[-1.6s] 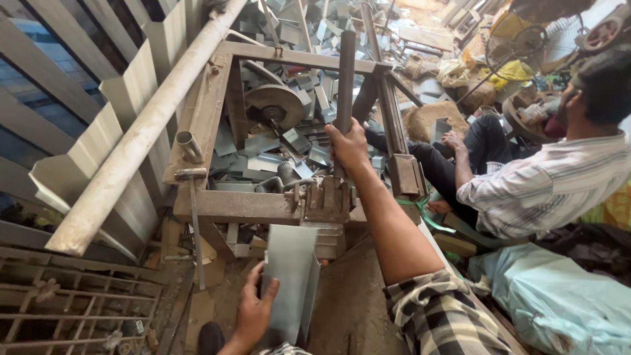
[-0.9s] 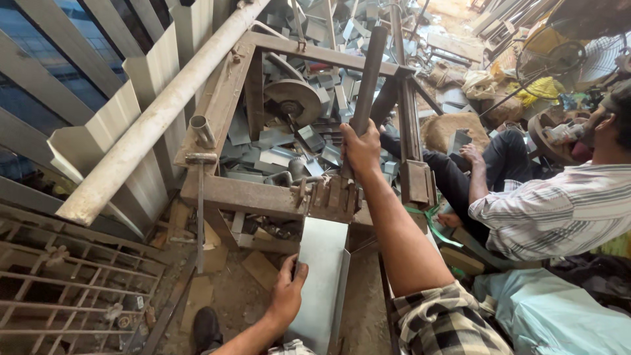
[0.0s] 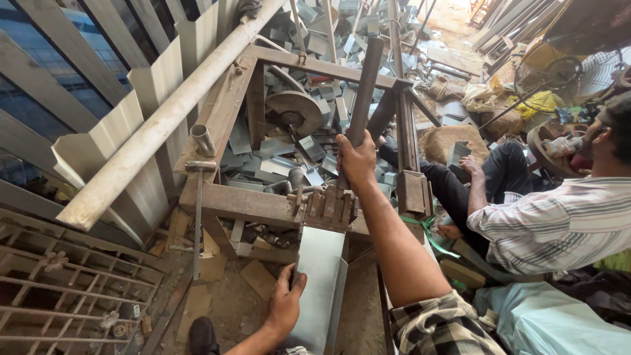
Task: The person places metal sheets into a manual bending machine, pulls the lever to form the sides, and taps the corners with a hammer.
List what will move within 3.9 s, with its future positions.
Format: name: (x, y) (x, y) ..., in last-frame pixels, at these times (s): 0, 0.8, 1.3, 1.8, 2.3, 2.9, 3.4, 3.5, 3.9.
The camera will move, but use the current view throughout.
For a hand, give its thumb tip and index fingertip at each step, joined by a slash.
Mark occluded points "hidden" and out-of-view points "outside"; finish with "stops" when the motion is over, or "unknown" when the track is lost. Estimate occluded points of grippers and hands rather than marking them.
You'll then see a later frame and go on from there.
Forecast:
galvanized sheet metal box piece: (318, 288) (317, 283) (316, 275) (317, 262) (317, 267) stops
steel pipe bending lever: (361, 110) (365, 112) (373, 121) (376, 132) (372, 152) (368, 151) (362, 151) stops
left hand: (303, 275)/(298, 264) (305, 253)/(302, 245) (302, 248)/(295, 237) (301, 241)/(298, 236) (303, 245)/(303, 242) stops
right hand: (338, 135)/(347, 132) (340, 141)/(348, 139) (340, 155)/(348, 156) (336, 168)/(343, 171) (360, 126)/(367, 125) (356, 114)/(363, 119) (351, 116)/(359, 120) (351, 107)/(359, 114) (353, 109)/(361, 115)

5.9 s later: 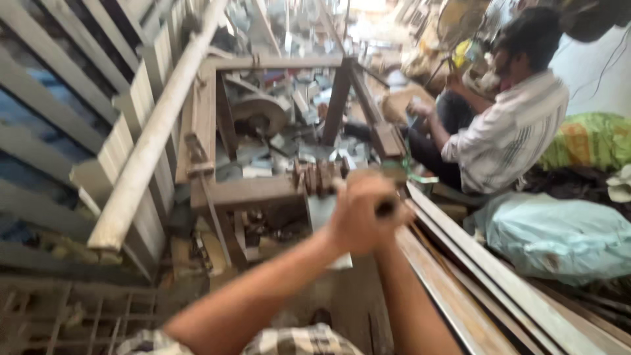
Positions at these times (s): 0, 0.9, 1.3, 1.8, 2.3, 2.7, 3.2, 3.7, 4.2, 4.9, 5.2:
galvanized sheet metal box piece: (323, 219) (323, 219) (333, 226) (336, 222) (340, 248) (337, 250) (294, 240) (217, 216) (209, 197) (178, 181) (181, 184)
steel pipe bending lever: (360, 192) (355, 196) (358, 117) (351, 104) (351, 99) (353, 218) (351, 207) stops
left hand: (410, 200)/(389, 195) (405, 226)/(387, 217) (407, 92)/(393, 107) (392, 32)/(385, 62) (391, 31)/(384, 58) (396, 289)/(380, 267) (263, 220)/(267, 178) (187, 191)/(199, 158) (167, 183)/(175, 178) (172, 178)/(187, 178) (177, 182)/(191, 182)
right hand: (409, 182)/(395, 179) (368, 220)/(362, 205) (346, 249)/(350, 248) (351, 243)/(346, 247) (366, 265)/(361, 275) (368, 272)/(358, 278) (321, 254)/(314, 266) (239, 190)/(255, 207) (254, 166)/(245, 175) (293, 239)/(291, 240) (291, 244)/(289, 245)

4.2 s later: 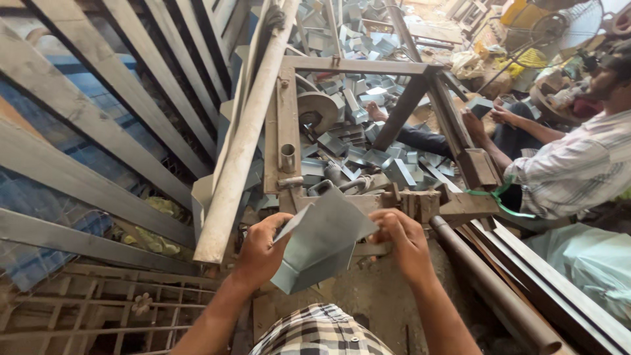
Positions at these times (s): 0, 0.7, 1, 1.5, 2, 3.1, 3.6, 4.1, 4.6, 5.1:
galvanized sheet metal box piece: (321, 240) (273, 207) (278, 212) (275, 221) (287, 219) (315, 266) (323, 274) (350, 248) (337, 239) (341, 250)
left hand: (294, 229)/(295, 220) (276, 209)/(289, 210) (281, 215)/(295, 215) (275, 222)/(289, 221) (281, 223)/(291, 219) (302, 263)/(306, 238) (308, 260)/(301, 228) (287, 243)/(282, 234) (322, 243)/(333, 245) (324, 243)/(325, 244)
right hand: (383, 220)/(367, 225) (392, 287)/(386, 286) (389, 292)/(384, 290) (376, 286)/(370, 285) (372, 287)/(365, 285) (323, 276)/(327, 240) (353, 265)/(350, 251) (404, 273)/(389, 266) (371, 282)/(373, 260) (385, 306)/(388, 276)

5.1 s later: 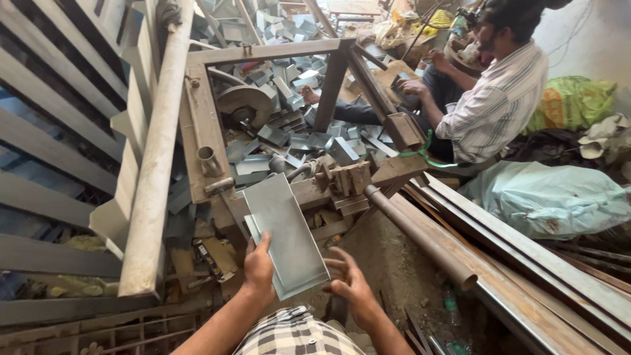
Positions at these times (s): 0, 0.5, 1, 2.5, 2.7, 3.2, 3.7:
galvanized sheet metal box piece: (286, 237) (312, 234) (325, 251) (370, 238) (362, 239) (363, 235) (356, 226)
steel pipe bending lever: (414, 231) (422, 189) (375, 94) (362, 79) (360, 77) (358, 78) (366, 77)
left hand: (265, 234)/(270, 235) (297, 230)/(297, 227) (312, 246)/(303, 243) (359, 234)/(351, 231) (353, 235)/(348, 235) (351, 225)/(344, 224) (339, 215)/(328, 211)
right hand: (333, 279)/(335, 250) (417, 177)/(419, 174) (360, 103)/(364, 92) (349, 97)/(356, 88) (349, 97)/(355, 87) (347, 96)/(353, 89) (354, 99)/(361, 92)

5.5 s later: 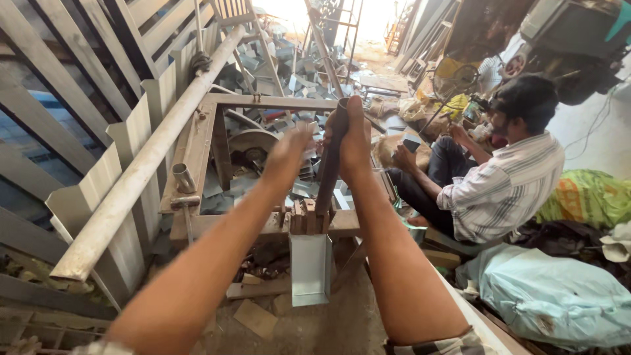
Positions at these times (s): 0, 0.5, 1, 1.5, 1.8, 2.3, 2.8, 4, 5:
galvanized sheet metal box piece: (311, 268) (311, 268) (311, 268) (302, 263) (294, 279) (300, 250) (289, 313) (144, 232) (159, 190)
steel pipe bending lever: (330, 160) (337, 247) (338, 261) (334, 262) (333, 229) (338, 173) (332, 188) (325, 270) (325, 270)
metal-handled hammer: (189, 232) (189, 232) (189, 232) (189, 232) (189, 232) (189, 232) (189, 232) (189, 232) (244, 240)
left hand: (304, 141)/(313, 135) (373, 262)/(374, 262) (370, 284)/(376, 282) (383, 287)/(368, 301) (386, 214)/(376, 242) (369, 100)/(365, 128) (370, 126)/(363, 146) (177, 277)/(173, 246) (188, 225)/(177, 206)
right hand: (359, 102)/(330, 123) (378, 273)/(356, 255) (376, 316)/(359, 286) (296, 307)/(303, 283) (300, 303)/(299, 282) (303, 307)/(288, 255) (294, 351)/(303, 308) (200, 263)/(221, 220) (257, 277)/(248, 293)

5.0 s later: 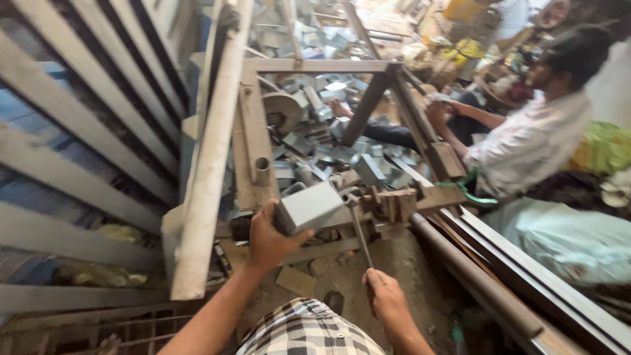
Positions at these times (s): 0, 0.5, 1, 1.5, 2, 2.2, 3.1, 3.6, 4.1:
galvanized sheet metal box piece: (310, 208) (332, 198) (332, 196) (338, 198) (339, 194) (333, 198) (320, 198) (337, 199) (351, 210)
metal-handled hammer: (361, 239) (390, 228) (424, 215) (410, 227) (405, 252) (441, 255) (414, 251) (396, 273) (408, 286)
left hand: (311, 231)/(292, 210) (328, 221)/(311, 199) (328, 223)/(316, 198) (334, 226)/(317, 203) (326, 220)/(314, 203) (322, 225)/(312, 200) (319, 226)/(302, 196) (318, 217)/(325, 209) (349, 232)/(344, 200)
right hand: (371, 271)/(365, 287) outside/(590, 347) (445, 258)/(441, 283) (418, 272)/(418, 287) (420, 296)/(412, 319) (430, 288)/(419, 291) (419, 277)/(420, 299) (397, 311)/(395, 326) (400, 317)/(401, 333)

